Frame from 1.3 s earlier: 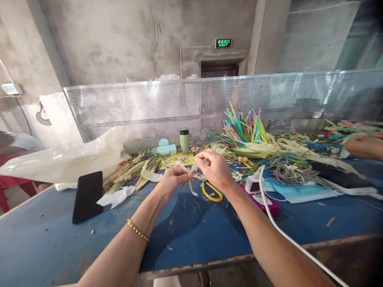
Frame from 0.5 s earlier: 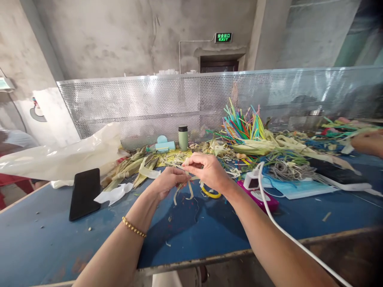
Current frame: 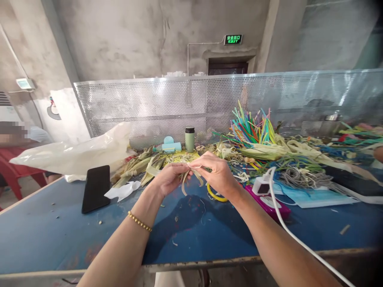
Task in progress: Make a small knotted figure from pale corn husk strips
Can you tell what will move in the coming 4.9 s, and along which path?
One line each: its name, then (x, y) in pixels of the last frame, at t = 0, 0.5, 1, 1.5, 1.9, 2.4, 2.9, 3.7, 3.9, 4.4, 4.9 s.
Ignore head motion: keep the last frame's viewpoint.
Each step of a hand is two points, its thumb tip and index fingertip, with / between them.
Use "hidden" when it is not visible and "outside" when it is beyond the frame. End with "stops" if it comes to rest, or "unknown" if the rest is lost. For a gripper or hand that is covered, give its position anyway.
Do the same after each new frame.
right hand: (193, 167)/(188, 167) (193, 166)/(189, 169) (204, 164)/(191, 171) (199, 167)/(188, 169) (186, 174)/(187, 179) (191, 167)/(190, 171) (196, 163)/(200, 167) (191, 167)/(196, 170) (191, 166)/(196, 172) (196, 162)/(199, 171) (191, 168)/(192, 174)

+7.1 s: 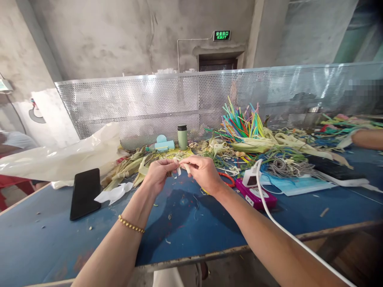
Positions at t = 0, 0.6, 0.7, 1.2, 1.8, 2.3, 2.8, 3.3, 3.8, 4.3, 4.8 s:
right hand: (185, 165)/(179, 166) (182, 166)/(180, 166) (182, 168)/(178, 169) (184, 168)/(179, 173) (188, 160)/(188, 166) (184, 162)/(189, 170) (183, 164)/(182, 171) (184, 165)/(181, 168) (186, 163)/(185, 165) (183, 167)/(184, 168) (182, 166)/(183, 170)

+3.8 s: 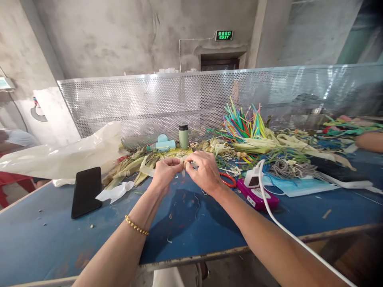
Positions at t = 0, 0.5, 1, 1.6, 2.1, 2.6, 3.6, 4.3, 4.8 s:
left hand: (188, 165)/(183, 166) (186, 167)/(182, 166) (186, 168)/(181, 167) (190, 168)/(186, 169) (187, 172)/(184, 174) (188, 174)/(186, 170) (185, 167)/(182, 176) (182, 168)/(182, 174) (188, 168)/(187, 176)
right hand: (188, 162)/(186, 164) (185, 166)/(185, 167) (184, 166)/(185, 170) (185, 163)/(188, 165) (183, 169)/(188, 171) (183, 169)/(191, 174) (187, 162)/(192, 170) (189, 161)/(187, 164) (187, 162)/(187, 165)

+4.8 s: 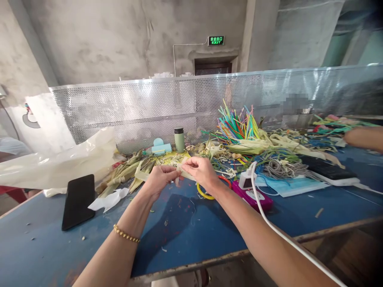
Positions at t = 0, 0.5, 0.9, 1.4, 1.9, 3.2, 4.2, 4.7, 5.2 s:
knotted pale corn husk strips: (180, 170) (180, 170) (180, 171) (179, 174) (180, 178) (181, 174) (180, 175) (179, 178) (179, 169)
left hand: (182, 171)/(182, 180) (183, 171)/(181, 180) (183, 173)/(182, 182) (183, 179)/(183, 185) (185, 186)/(183, 193) (185, 182)/(184, 190) (184, 186)/(183, 193) (186, 186)/(186, 191) (184, 172)/(184, 177)
right hand: (181, 166)/(182, 169) (186, 170)/(188, 173) (182, 168)/(182, 172) (178, 172)/(178, 170) (179, 167)/(177, 167) (183, 169)/(183, 173) (186, 176)/(184, 178) (183, 176)/(182, 180) (183, 165)/(183, 172)

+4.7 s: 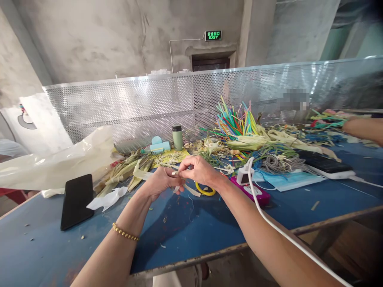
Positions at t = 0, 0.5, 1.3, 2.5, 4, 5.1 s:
knotted pale corn husk strips: (178, 175) (178, 167) (173, 162) (175, 170) stops
left hand: (184, 184)/(184, 188) (183, 170)/(182, 175) (176, 163)/(176, 169) (183, 179)/(180, 186) (186, 175)/(183, 180) (185, 176)/(182, 181)
right hand: (181, 174)/(180, 177) (181, 163)/(181, 169) (178, 168)/(184, 178) (179, 172)/(177, 173) (179, 164)/(186, 169) (182, 167)/(185, 172)

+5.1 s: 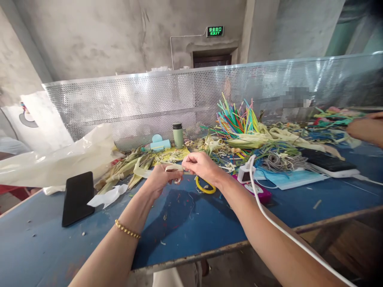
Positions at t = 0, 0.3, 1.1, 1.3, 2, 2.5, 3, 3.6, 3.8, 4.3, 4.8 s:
knotted pale corn husk strips: (175, 167) (175, 168) (175, 167) (174, 169) (174, 168) (174, 175) (176, 174) (171, 162) stops
left hand: (185, 174)/(182, 178) (185, 174)/(184, 174) (184, 174)/(183, 174) (185, 174)/(183, 177) (182, 177)/(183, 181) (177, 182)/(180, 185) (180, 183)/(182, 184) (178, 162)/(175, 169) (180, 163)/(176, 167) (179, 162)/(173, 167) (176, 159)/(171, 165)
right hand: (183, 165)/(185, 169) (179, 163)/(182, 166) (182, 166)/(182, 169) (183, 168)/(180, 168) (182, 170)/(180, 172) (178, 174)/(178, 177) (178, 176)/(174, 176) (181, 170)/(182, 178) (180, 168)/(182, 177) (182, 170)/(182, 177) (181, 171)/(181, 179)

